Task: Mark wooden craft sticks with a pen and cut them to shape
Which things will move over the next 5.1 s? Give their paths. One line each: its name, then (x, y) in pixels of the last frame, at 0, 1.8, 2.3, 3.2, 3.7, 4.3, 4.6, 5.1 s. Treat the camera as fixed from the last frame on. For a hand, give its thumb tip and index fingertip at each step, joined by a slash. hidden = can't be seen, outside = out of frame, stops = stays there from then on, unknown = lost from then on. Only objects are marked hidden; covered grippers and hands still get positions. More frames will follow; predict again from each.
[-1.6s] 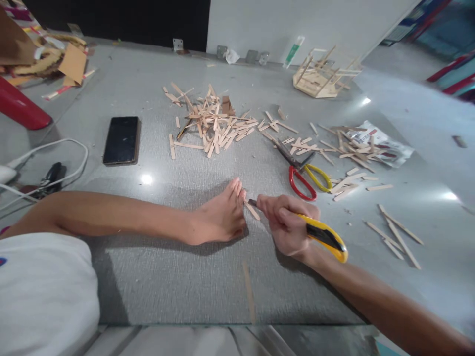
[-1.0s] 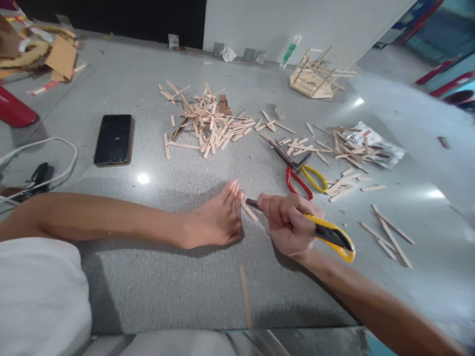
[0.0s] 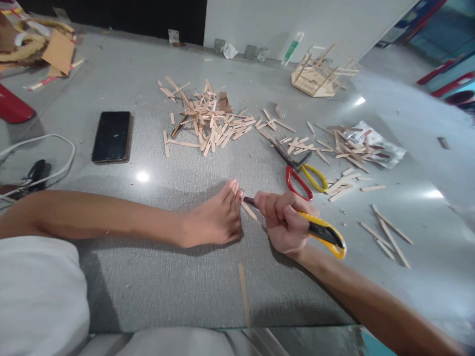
yellow utility knife: (310, 224) hidden hidden (318, 295) (274, 190) stops
scissors with red and yellow handles: (295, 168) (295, 168) (295, 168) (295, 168) (292, 159) (300, 166) (305, 169) (290, 234)
wooden craft stick: (246, 208) (246, 208) (246, 210) (257, 171) (303, 174) (296, 164) (304, 126) (293, 192)
left hand: (242, 231)/(240, 201) (240, 230)/(240, 201) (241, 228)/(239, 194) (240, 178)/(238, 183) (278, 183)/(267, 190) (254, 175)/(250, 185) (284, 140)/(251, 176) (281, 196)/(261, 229)

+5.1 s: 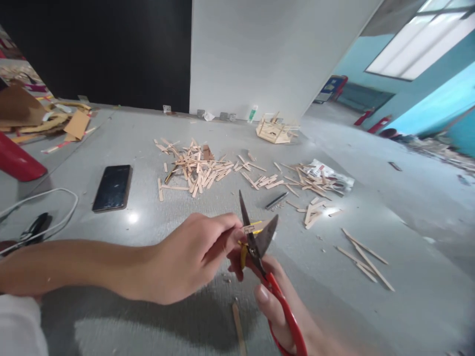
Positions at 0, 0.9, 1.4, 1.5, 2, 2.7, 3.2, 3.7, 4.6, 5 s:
scissors with red and yellow handles: (260, 262) (257, 267) (256, 267) (256, 267) (257, 268) stops
wooden craft stick: (252, 227) (253, 239) (252, 239) (253, 239) (253, 239) (253, 239) (252, 240) (251, 241) (251, 240) (252, 237)
left hand: (245, 232)/(235, 260) (246, 244)/(239, 271) (245, 241)/(243, 270) (244, 240)/(242, 271) (245, 242)/(241, 271) (245, 241)/(239, 272) (244, 245)/(234, 270) (242, 247)/(234, 272) (244, 244)/(236, 270) (245, 237)/(239, 267)
right hand: (257, 303)/(237, 256) (249, 292)/(228, 275) (243, 287)/(221, 261) (242, 287)/(221, 262) (242, 290)/(220, 257) (239, 280)/(226, 270) (244, 265)/(240, 283) (242, 269)/(238, 283) (243, 272)/(233, 281) (245, 288)/(225, 259)

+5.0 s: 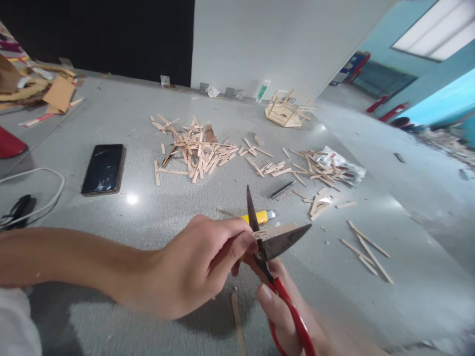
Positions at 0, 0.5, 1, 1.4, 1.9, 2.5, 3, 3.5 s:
wooden craft stick: (262, 234) (262, 236) (260, 237) (258, 239) (257, 240) stops
left hand: (254, 234)/(245, 267) (252, 238)/(243, 267) (252, 241)/(241, 266) (251, 241)/(238, 269) (249, 243)/(239, 271) (251, 244)/(240, 273) (252, 246)/(240, 279) (252, 241)/(239, 275)
right hand: (250, 289)/(226, 252) (245, 288)/(223, 266) (247, 285)/(225, 270) (252, 265)/(234, 281) (245, 263)/(238, 280) (244, 262)/(241, 286) (242, 260)/(244, 289) (242, 259)/(246, 283)

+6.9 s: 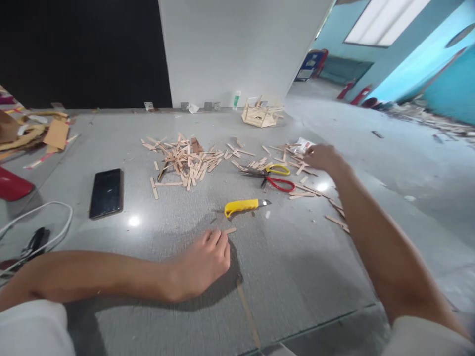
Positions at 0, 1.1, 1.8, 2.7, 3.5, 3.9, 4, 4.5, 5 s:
yellow utility knife: (246, 206) (241, 184) stops
wooden craft stick: (227, 231) (220, 241) (220, 239) (217, 235) (224, 232) stops
black pen: (265, 181) hidden (264, 183) (294, 178) (272, 203) (259, 217) (255, 219) (249, 220) (250, 222)
left hand: (217, 249)/(221, 246) (219, 270)/(227, 251) (220, 270)/(228, 250) (223, 263)/(225, 252) (221, 253)/(223, 242) (225, 257)/(227, 242) stops
right hand: (299, 144)/(305, 145) (255, 188)/(253, 187) (271, 182)/(261, 181) (293, 162)/(296, 175) (250, 190)/(252, 196) (227, 221)/(241, 228) (224, 222)/(239, 233) stops

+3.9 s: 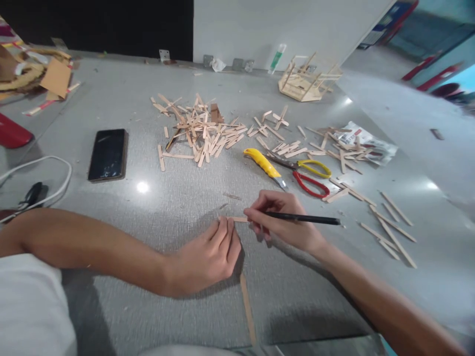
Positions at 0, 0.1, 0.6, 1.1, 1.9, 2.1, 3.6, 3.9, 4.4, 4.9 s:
black pen: (297, 218) (288, 218) (279, 217) (280, 220) (282, 218) (283, 219) (282, 211) (296, 196) (280, 219) (281, 217)
right hand: (241, 208)/(256, 219) (237, 210)/(252, 223) (233, 209)/(251, 225) (235, 210)/(253, 226) (236, 208)/(252, 226) (236, 208)/(252, 227) (233, 208)/(255, 225) (257, 185)/(272, 204) (235, 211)/(252, 227) (235, 210)/(252, 226)

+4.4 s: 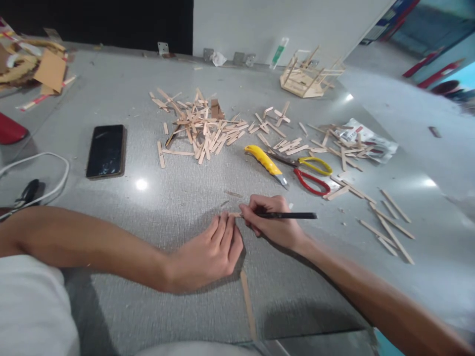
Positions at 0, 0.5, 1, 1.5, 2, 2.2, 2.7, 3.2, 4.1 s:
black pen: (281, 216) (280, 214) (280, 212) (280, 212) (279, 211) (295, 193) (300, 196) (298, 200) (278, 218)
left hand: (230, 243)/(236, 226) (230, 243)/(237, 227) (230, 243)/(237, 227) (230, 242)/(236, 227) (230, 245)/(237, 227) (233, 249)/(237, 231) (235, 246)/(237, 233) (221, 217)/(223, 219) (235, 249)/(238, 231)
right hand: (236, 208)/(253, 224) (236, 207)/(253, 223) (236, 208)/(255, 224) (237, 206)/(253, 223) (235, 208)/(257, 223) (253, 188)/(270, 206) (253, 185)/(268, 202) (249, 190)/(267, 205) (234, 210)/(253, 226)

